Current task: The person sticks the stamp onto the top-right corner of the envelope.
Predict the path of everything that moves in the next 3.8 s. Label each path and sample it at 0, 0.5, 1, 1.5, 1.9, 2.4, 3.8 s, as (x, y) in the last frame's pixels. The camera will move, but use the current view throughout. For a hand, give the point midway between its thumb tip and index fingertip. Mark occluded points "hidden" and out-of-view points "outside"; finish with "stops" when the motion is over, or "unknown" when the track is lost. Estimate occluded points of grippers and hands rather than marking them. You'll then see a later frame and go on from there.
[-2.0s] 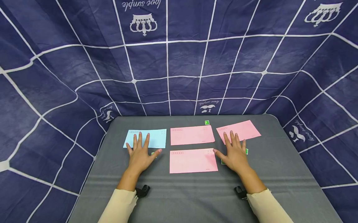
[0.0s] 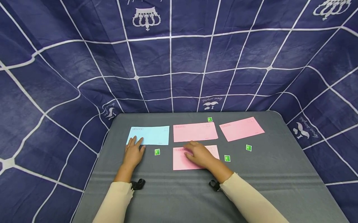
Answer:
green postage stamp: (157, 152) (157, 152) (157, 152) (157, 152) (157, 152) (157, 152) (162, 142)
right hand: (182, 152) (166, 154) (159, 156) (156, 154) (155, 153) (156, 154) (160, 142)

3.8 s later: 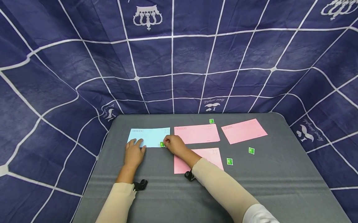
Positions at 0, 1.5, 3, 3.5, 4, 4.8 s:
green postage stamp: (163, 144) (166, 131) stops
right hand: (161, 144) (165, 131) stops

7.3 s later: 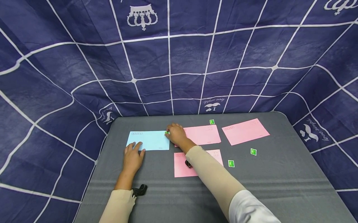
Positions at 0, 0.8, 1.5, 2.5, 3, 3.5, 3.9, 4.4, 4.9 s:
right hand: (164, 135) (164, 133) (169, 132) (178, 130) (185, 128) (198, 124) (205, 120) (211, 121) (212, 121)

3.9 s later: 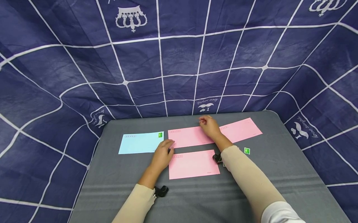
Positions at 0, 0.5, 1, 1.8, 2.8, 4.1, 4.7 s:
left hand: (171, 146) (175, 147) stops
right hand: (198, 121) (204, 121) (206, 121) (206, 122) (207, 121) (205, 122) (205, 125)

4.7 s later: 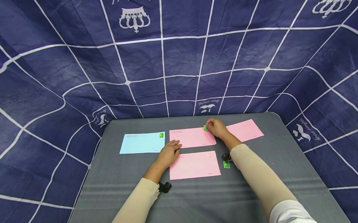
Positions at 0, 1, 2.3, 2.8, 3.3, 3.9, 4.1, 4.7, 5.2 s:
left hand: (178, 149) (178, 149) (178, 149) (178, 149) (179, 148) (178, 146) (178, 148) (178, 152) (179, 158)
right hand: (207, 126) (207, 128) (206, 130) (205, 131) (205, 131) (205, 128) (207, 128) (209, 132) (212, 138)

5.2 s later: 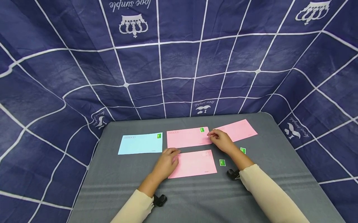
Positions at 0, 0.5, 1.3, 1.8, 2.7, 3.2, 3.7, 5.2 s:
green postage stamp: (222, 163) (222, 163) (222, 163) (222, 163) (223, 162) (224, 162) (222, 157) (210, 155)
left hand: (176, 156) (178, 162) (178, 169) stops
right hand: (208, 138) (211, 145) (218, 157) (221, 160) (222, 164) (223, 164) (220, 159) (211, 155)

